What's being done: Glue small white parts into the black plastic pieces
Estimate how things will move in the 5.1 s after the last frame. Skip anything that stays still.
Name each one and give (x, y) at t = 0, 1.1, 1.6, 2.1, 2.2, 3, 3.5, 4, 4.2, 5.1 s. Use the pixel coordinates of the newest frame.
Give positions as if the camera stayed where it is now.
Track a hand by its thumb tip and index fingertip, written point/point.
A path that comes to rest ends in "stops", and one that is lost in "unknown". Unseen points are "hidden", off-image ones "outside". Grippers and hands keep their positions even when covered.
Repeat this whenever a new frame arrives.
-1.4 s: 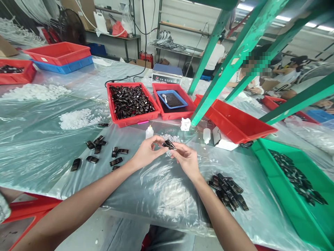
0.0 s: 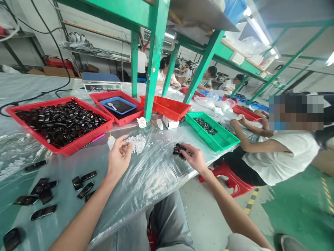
pair of black plastic pieces: (89, 176) (89, 176) (88, 179) (92, 170) (128, 137) (137, 140) (134, 139) (133, 142) (133, 143) (140, 130)
left hand: (132, 144)/(128, 136) (136, 149)/(137, 148) unknown
right hand: (180, 150)/(179, 146) (91, 202)/(71, 206) (86, 188)/(86, 179) (93, 177)/(96, 168) (118, 144)/(122, 138) (138, 135)/(139, 137) (134, 141)/(134, 138) (135, 144)/(132, 140) (136, 143)/(133, 140) (141, 132)/(139, 131)

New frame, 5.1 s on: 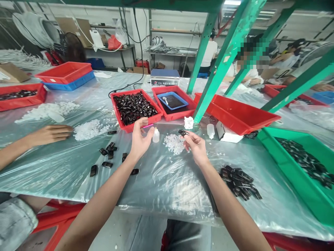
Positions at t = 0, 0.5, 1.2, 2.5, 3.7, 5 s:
pair of black plastic pieces: (184, 132) (182, 134) (180, 134) (174, 139) (175, 139) (177, 136)
left hand: (153, 130)/(151, 121) (160, 137)/(159, 132) (161, 130)/(162, 134) (160, 130)/(159, 137) (160, 131)/(161, 136) (158, 129)/(159, 134)
right hand: (184, 135)/(183, 132) (183, 136)/(183, 133) (183, 136)/(182, 132) (177, 141)/(174, 137) (178, 140)/(174, 136) (183, 136)/(177, 144)

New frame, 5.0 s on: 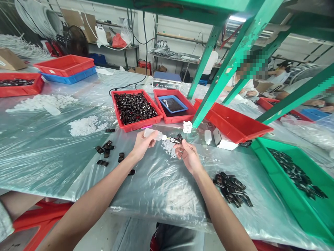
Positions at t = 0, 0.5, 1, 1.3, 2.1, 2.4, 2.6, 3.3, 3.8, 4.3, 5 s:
pair of black plastic pieces: (177, 139) (177, 140) (177, 140) (177, 140) (177, 140) (178, 141) (178, 139) (186, 135) (188, 134) (185, 135) (175, 141)
left hand: (158, 131)/(159, 136) (158, 132)/(159, 135) (161, 134)/(160, 137) (162, 136)/(160, 137) (163, 137)/(161, 137) (162, 135)/(161, 137) (161, 133)/(161, 135) (161, 141)/(157, 134) (163, 141)/(162, 138) (165, 159)/(166, 162) (169, 141)/(168, 141)
right hand: (182, 140)/(176, 147) (182, 141)/(176, 145) (184, 140)/(177, 146) (183, 140)/(178, 146) (184, 140)/(177, 144) (183, 140)/(179, 145) (183, 141)/(180, 145) (189, 138)/(188, 136) (192, 137)/(189, 136) (189, 137)/(187, 139) (178, 144)/(174, 140)

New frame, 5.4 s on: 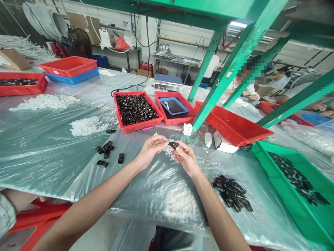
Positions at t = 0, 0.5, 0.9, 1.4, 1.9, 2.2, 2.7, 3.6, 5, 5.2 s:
pair of black plastic pieces: (174, 145) (173, 145) (174, 143) (176, 143) (172, 144) (173, 144) (172, 145) (172, 144) (237, 189) hidden
left hand: (169, 143)/(167, 141) (169, 145)/(170, 144) (169, 148)/(169, 147) (164, 160)/(165, 163) (169, 144)/(168, 144) (169, 144)/(168, 144) (170, 143)/(168, 145) (171, 145)/(170, 141) (172, 154)/(174, 152) (191, 174)/(195, 171)
right hand: (176, 148)/(172, 143) (176, 148)/(172, 143) (177, 146)/(174, 142) (178, 144)/(176, 140) (174, 147)/(173, 142) (174, 147)/(173, 142) (174, 147)/(172, 142) (174, 148)/(173, 142) (242, 197)/(239, 188) (239, 191)/(233, 182)

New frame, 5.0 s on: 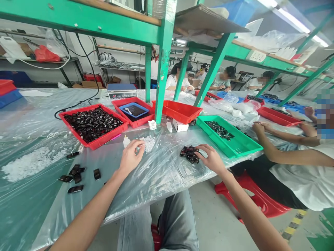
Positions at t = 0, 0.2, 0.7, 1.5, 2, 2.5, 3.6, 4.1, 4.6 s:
pile of black plastic pieces: (189, 154) (189, 154) (189, 154) (186, 155) (187, 154) (196, 156) (194, 153) (190, 152) (159, 155)
left hand: (144, 146)/(146, 144) (163, 154)/(165, 151) (180, 149)/(181, 148) (178, 147)/(180, 148) (174, 146)/(178, 145) (195, 153)/(194, 145) (197, 148)/(199, 149) (197, 148)/(198, 148) (163, 147)/(163, 145)
right hand: (196, 152)/(194, 149) (194, 150)/(190, 147) (188, 146)/(183, 147) (188, 155)/(183, 156) (186, 158)/(182, 155) (196, 150)/(190, 146) (201, 153)/(199, 148) (197, 155)/(199, 148) (158, 162)/(162, 147)

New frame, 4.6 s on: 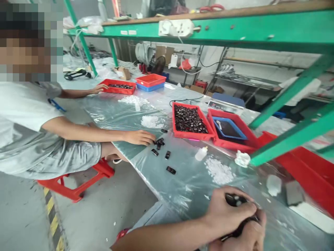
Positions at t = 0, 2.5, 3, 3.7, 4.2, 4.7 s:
pile of black plastic pieces: (237, 208) (136, 134) stops
single black plastic piece: hidden hidden (202, 181) (159, 155) (120, 140) (120, 140)
left hand: (257, 209)/(257, 205) (152, 144)/(154, 143) (198, 194)/(198, 189) (161, 149)/(159, 152) (125, 162)/(126, 157) (146, 235)/(152, 211)

